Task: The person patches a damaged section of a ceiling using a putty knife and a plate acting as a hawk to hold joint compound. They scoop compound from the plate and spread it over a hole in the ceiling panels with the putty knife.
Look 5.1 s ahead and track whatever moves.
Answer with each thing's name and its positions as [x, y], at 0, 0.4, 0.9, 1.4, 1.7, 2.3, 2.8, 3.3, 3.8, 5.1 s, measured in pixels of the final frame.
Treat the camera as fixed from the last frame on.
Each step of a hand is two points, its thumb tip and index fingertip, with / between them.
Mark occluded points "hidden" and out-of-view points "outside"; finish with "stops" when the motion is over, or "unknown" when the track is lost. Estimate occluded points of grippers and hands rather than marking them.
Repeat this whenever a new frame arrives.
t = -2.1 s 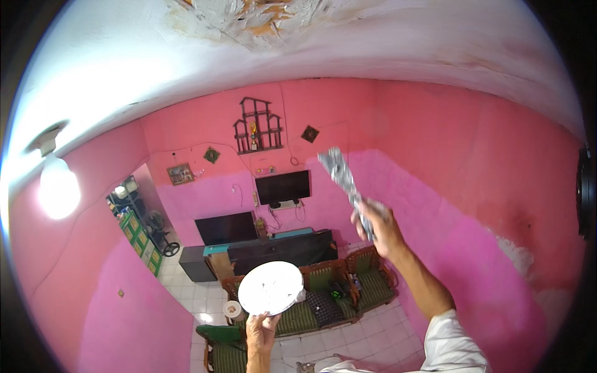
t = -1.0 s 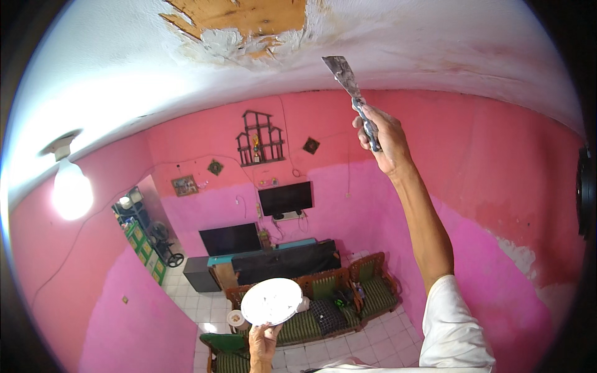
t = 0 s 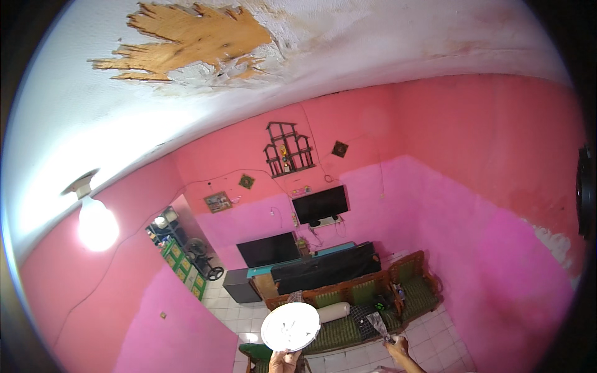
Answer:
metal putty knife: [385, 335] [368, 301] [339, 313] [312, 316] [316, 313] [327, 316] [321, 325] [331, 227] [308, 92] outside
round white plate with joint compound: [290, 326] [291, 324] [287, 331] [293, 324] [290, 324] [290, 324] [288, 323] [282, 280] [281, 317] [295, 309]
left hand: [284, 352]/[285, 339] [289, 347]/[285, 335] [289, 356]/[284, 344] [294, 346]/[290, 335] [291, 348]/[287, 336] [291, 346]/[286, 334] [280, 345]/[283, 330] [256, 299]/[272, 288] [260, 337]/[270, 321] [274, 331]/[282, 315]
right hand: [383, 345]/[386, 343] [370, 315]/[376, 304] [360, 320]/[353, 311] [328, 320]/[320, 314] [335, 314]/[326, 310] [341, 316]/[337, 311] [334, 350]/[334, 335] [362, 254]/[349, 245] [365, 96]/[337, 111] outside

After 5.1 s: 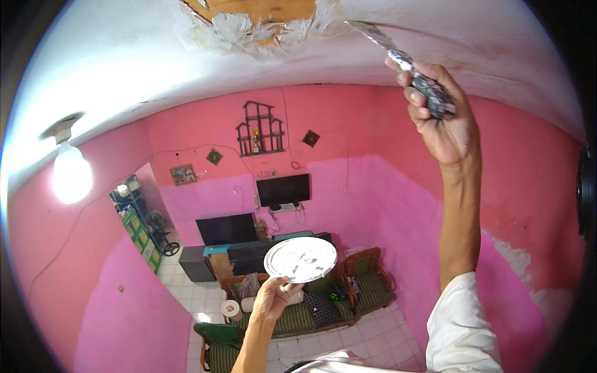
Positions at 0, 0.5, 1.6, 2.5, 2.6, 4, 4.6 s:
metal putty knife: [396, 54] [354, 78] [366, 81] [413, 48] [408, 60] [366, 56] [397, 118]
right hand: [428, 64]/[408, 65] [367, 80]/[355, 85] [388, 89]/[369, 90] [459, 60]/[411, 52] [447, 72]/[407, 64] [384, 63]/[363, 66] [404, 135]/[385, 121]

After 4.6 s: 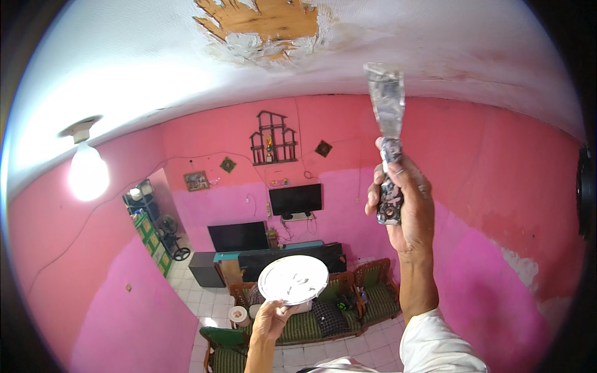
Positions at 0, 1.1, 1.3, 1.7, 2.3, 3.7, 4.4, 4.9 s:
metal putty knife: [390, 142] [341, 244] [345, 266] [337, 284] [321, 287] [365, 259] [364, 173] [348, 160]
round white plate with joint compound: [293, 280] [287, 282] [288, 281] [281, 281] [283, 280] [295, 243] [296, 172] [303, 183]
left hand: [282, 302]/[283, 289] [282, 304]/[281, 290] [285, 307]/[282, 296] [285, 306]/[278, 293] [285, 305]/[280, 291] [234, 252]/[269, 237] [254, 166]/[280, 164] [259, 180]/[282, 178]
right hand: [395, 163]/[378, 144] [352, 264]/[344, 253] [352, 286]/[354, 273] [355, 290]/[349, 278] [338, 293]/[333, 282] [380, 285]/[381, 256] [390, 194]/[391, 187] [372, 180]/[388, 184]

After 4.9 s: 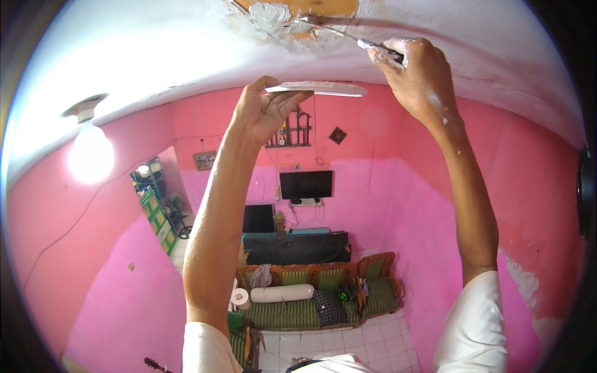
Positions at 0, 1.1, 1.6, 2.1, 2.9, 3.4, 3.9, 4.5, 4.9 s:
metal putty knife: [354, 38] [319, 63] [265, 53] [313, 72] [300, 64] [250, 82] [293, 75] [293, 90] [302, 77]
round white plate with joint compound: [315, 89] [242, 299] [234, 302] [237, 300] [239, 301] [239, 302] [238, 303] stops
left hand: [274, 77]/[296, 88] [219, 320]/[227, 309] [211, 324]/[216, 314] [217, 320]/[222, 312] [220, 320]/[226, 314] [218, 318]/[228, 314] [220, 323]/[226, 315] stops
right hand: [378, 53]/[394, 64] [315, 63]/[311, 66] [257, 49]/[252, 56] [308, 78]/[300, 80] [281, 70]/[274, 75] [239, 96]/[247, 86] [287, 82]/[277, 85] [290, 100]/[279, 101] [299, 80]/[292, 85]

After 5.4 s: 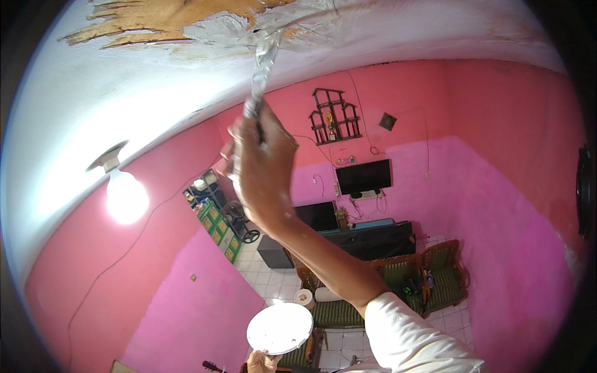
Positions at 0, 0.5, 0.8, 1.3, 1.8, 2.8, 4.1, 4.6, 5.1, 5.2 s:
metal putty knife: [255, 98] [322, 78] [310, 82] [237, 124] [306, 96] [256, 51] [303, 82] [313, 100] [298, 87] [288, 92]
round white plate with joint compound: [280, 328] [284, 328] [283, 334] [275, 344] [274, 341] [274, 333] stops
left hand: [261, 348]/[268, 340] [266, 350]/[271, 338] [266, 357]/[269, 345] [258, 366]/[263, 353] [255, 363]/[261, 351] [257, 359]/[262, 348] [260, 357]/[265, 344] stops
right hand: [248, 112]/[242, 118] [319, 85]/[309, 93] [306, 87]/[293, 94] [248, 152]/[237, 143] [305, 109]/[296, 114] [239, 58]/[234, 66] [303, 95]/[292, 99] [316, 106]/[308, 107] [301, 94]/[292, 97] [294, 106]/[286, 105]

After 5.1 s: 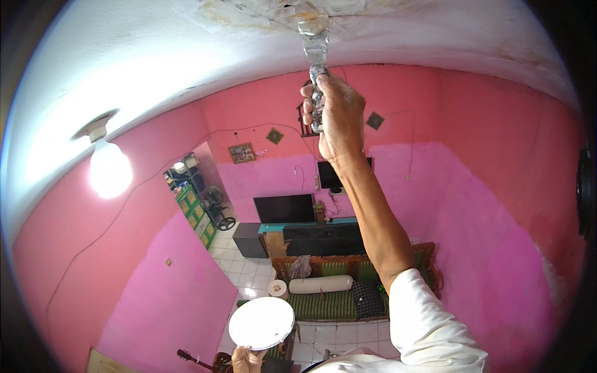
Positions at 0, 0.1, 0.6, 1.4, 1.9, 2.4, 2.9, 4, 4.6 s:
metal putty knife: [318, 69] [310, 72] [346, 63] [311, 210] [305, 276] [296, 307] [309, 286] [300, 315] [296, 314]
round white plate with joint compound: [261, 323] [261, 323] [263, 322] [262, 326] [246, 315] [251, 307] [248, 309] [246, 315] [263, 312]
left hand: [245, 346]/[246, 332] [245, 346]/[246, 332] [246, 347]/[248, 332] [244, 352]/[249, 340] [250, 344]/[242, 329] [258, 331]/[250, 320] [259, 333]/[252, 323] [261, 332]/[253, 325] [272, 333]/[266, 323]
right hand: [321, 76]/[309, 78] [315, 85]/[304, 84] [348, 73]/[339, 71] [317, 231]/[303, 231] [320, 286]/[311, 285] [311, 315]/[306, 306] [323, 291]/[320, 283] [309, 317]/[310, 316] [305, 321]/[305, 312]

